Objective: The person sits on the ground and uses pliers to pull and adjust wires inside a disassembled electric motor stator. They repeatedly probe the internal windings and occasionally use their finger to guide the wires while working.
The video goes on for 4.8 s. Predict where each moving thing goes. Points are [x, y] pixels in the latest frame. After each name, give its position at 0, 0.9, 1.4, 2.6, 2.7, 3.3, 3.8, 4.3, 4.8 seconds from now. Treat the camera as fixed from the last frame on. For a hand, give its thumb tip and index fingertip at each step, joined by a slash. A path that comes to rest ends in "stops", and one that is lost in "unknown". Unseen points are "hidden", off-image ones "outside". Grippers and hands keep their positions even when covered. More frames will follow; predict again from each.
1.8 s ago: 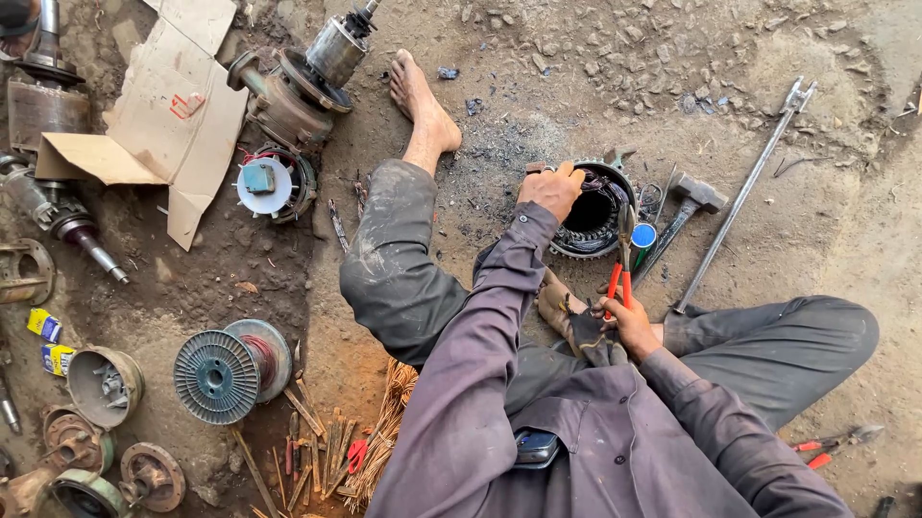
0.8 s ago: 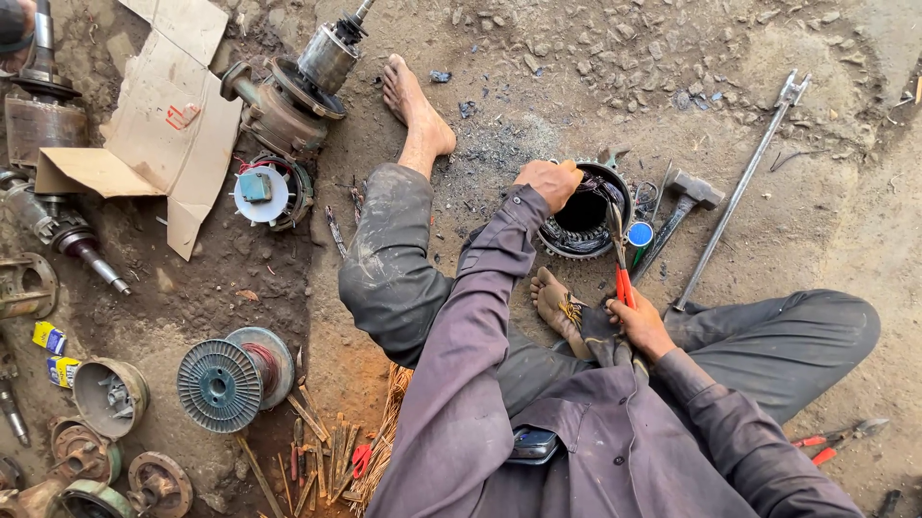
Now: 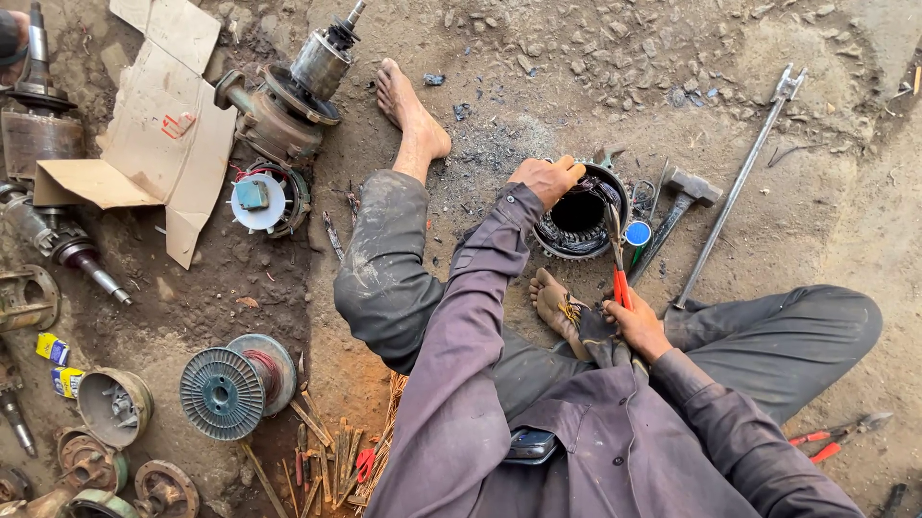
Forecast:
red-handled cutting pliers: [618, 260] [621, 248] [621, 232] [616, 227] [616, 231] [615, 230] stops
right hand: [606, 302]/[606, 296] [619, 291]/[612, 287] [630, 266]/[628, 278] [626, 247]/[618, 281] [622, 255]/[617, 280] [623, 249]/[617, 282] [618, 241]/[599, 280] [610, 255]/[594, 283] [608, 262]/[619, 279]

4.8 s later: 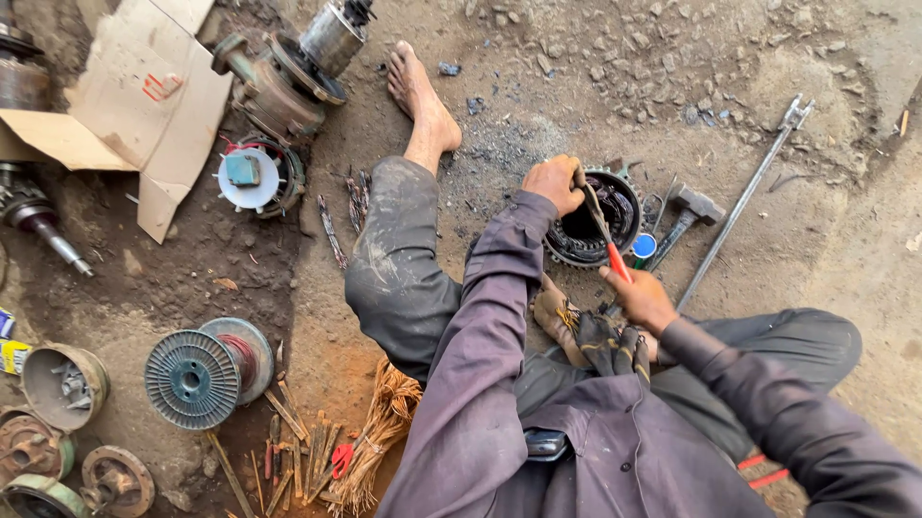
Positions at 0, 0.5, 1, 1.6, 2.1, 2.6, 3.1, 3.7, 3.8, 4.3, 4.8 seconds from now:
red-handled cutting pliers: [606, 239] [628, 281] [612, 263] [613, 248] [616, 248] [630, 267] [632, 276] [627, 273] [626, 272] [634, 261] [630, 269]
left hand: [580, 190]/[579, 182] [564, 180]/[553, 177] [567, 186]/[572, 181] [575, 183]/[580, 180] [579, 185]/[580, 181] [576, 187]/[579, 176] [588, 182]/[590, 167] [586, 182]/[594, 171] [591, 191]/[590, 174] [580, 191]/[587, 184] [585, 182]/[590, 180]
right hand: [604, 271]/[612, 288] [616, 319]/[608, 319] [606, 303]/[603, 309] [618, 279]/[606, 296] [623, 270]/[600, 298] [633, 293]/[611, 315] [634, 303]/[613, 327] [631, 301]/[610, 323] [629, 300]/[609, 326] [637, 289]/[619, 318] [634, 300]/[613, 323]

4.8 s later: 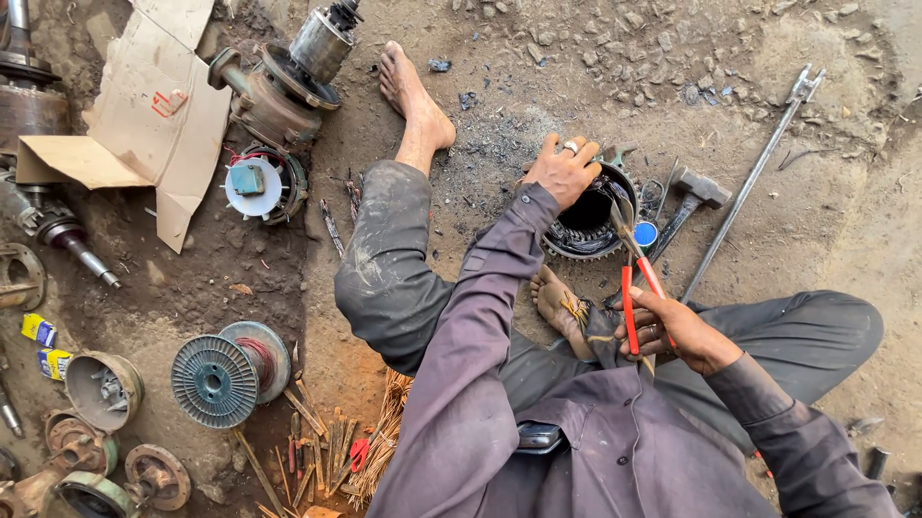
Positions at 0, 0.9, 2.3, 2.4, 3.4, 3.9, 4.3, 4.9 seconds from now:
red-handled cutting pliers: [634, 258] [611, 239] [608, 238] [607, 239] [668, 284] [739, 280] [889, 286] [901, 345]
left hand: [585, 171]/[590, 168] [573, 172]/[578, 168] [571, 178]/[578, 175] [571, 187]/[575, 178] [582, 205]/[579, 175] [581, 202]/[605, 177] [539, 164]/[548, 146] [560, 203]/[564, 184]
right hand: [638, 289]/[619, 313] [617, 265]/[593, 290] [614, 263]/[618, 287] [611, 264]/[614, 287] [656, 319]/[643, 315] [722, 301]/[716, 299] [836, 293]/[846, 281] [864, 330]/[886, 311]

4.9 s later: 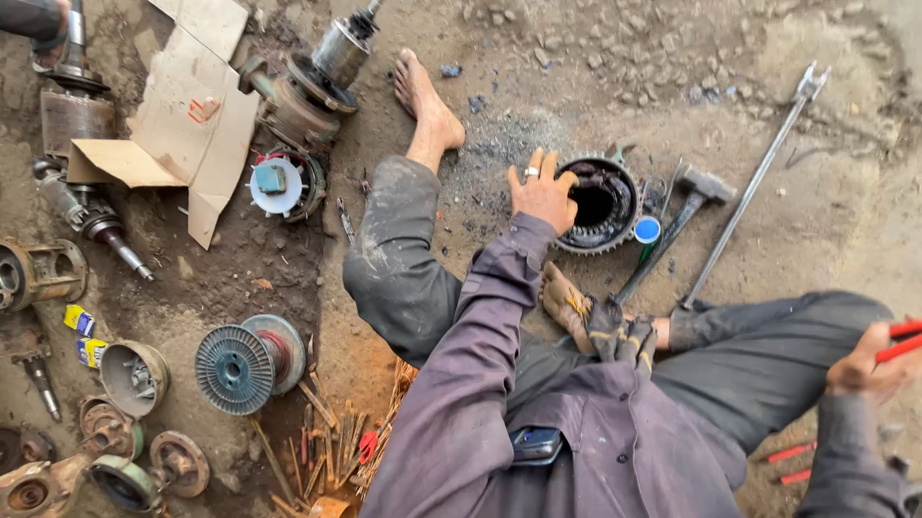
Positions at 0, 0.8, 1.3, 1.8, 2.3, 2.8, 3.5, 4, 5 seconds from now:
red-handled cutting pliers: [905, 337] [695, 307] [669, 307] [649, 295] [649, 295] [649, 295] [649, 295] [650, 298] [612, 240]
thin blade with green handle: [663, 211] [663, 211] [663, 211] [661, 221] [665, 262] outside hidden hidden hidden
left hand: [566, 201]/[571, 183] [555, 190]/[557, 178] [559, 202]/[555, 191] [558, 185]/[565, 172] [555, 183]/[561, 171] [559, 181]/[561, 170] [584, 188]/[580, 162] [575, 181]/[570, 162] [612, 211]/[621, 215]
right hand: [878, 331]/[902, 311] [683, 335]/[658, 341] [678, 291]/[702, 277] [637, 257]/[664, 236] [657, 281]/[679, 282] [874, 470]/[880, 462] outside [654, 274]/[653, 282] [626, 279]/[622, 258]

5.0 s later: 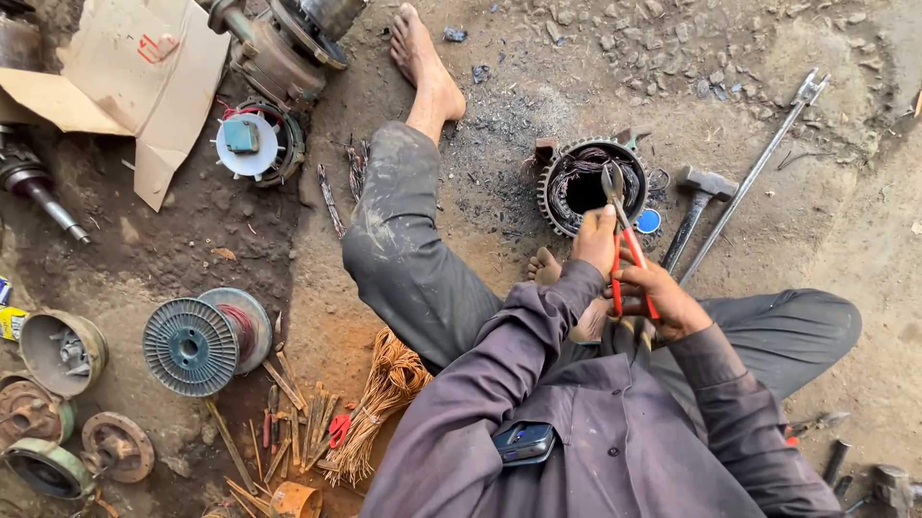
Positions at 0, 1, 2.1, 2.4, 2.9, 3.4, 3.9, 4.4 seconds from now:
red-handled cutting pliers: [622, 230] [621, 227] [605, 204] [607, 218] [610, 222] [617, 221] [631, 241] [640, 257]
left hand: [609, 200]/[615, 205] [591, 198]/[590, 187] [616, 186]/[605, 188] [624, 215]/[608, 212] [620, 209]/[613, 201] [630, 211]/[610, 212] [591, 180]/[594, 173] [584, 177]/[583, 168]
right hand: [619, 269]/[612, 248] [638, 262]/[629, 249] [616, 229]/[613, 248] [619, 252]/[616, 268] [618, 253]/[593, 257] [624, 249]/[605, 256] [631, 277]/[614, 256] [641, 303]/[631, 279]

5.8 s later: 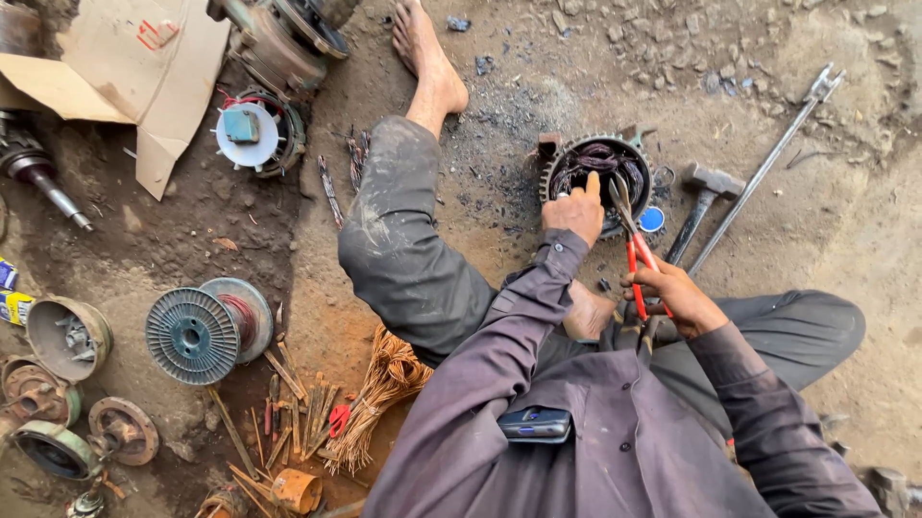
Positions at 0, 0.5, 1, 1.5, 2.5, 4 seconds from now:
red-handled cutting pliers: [631, 237] [628, 231] [609, 227] [608, 231] [615, 271] [626, 265]
left hand: [598, 203]/[594, 168] [605, 207]/[596, 199] [615, 197]/[608, 224] [619, 198]/[599, 217] [569, 199]/[563, 178] [586, 217]/[587, 175]
right hand: [636, 275]/[635, 251] [636, 262]/[629, 261] [606, 252]/[603, 254] [601, 263]/[597, 271] [605, 304]/[594, 301] [614, 304]/[606, 295]

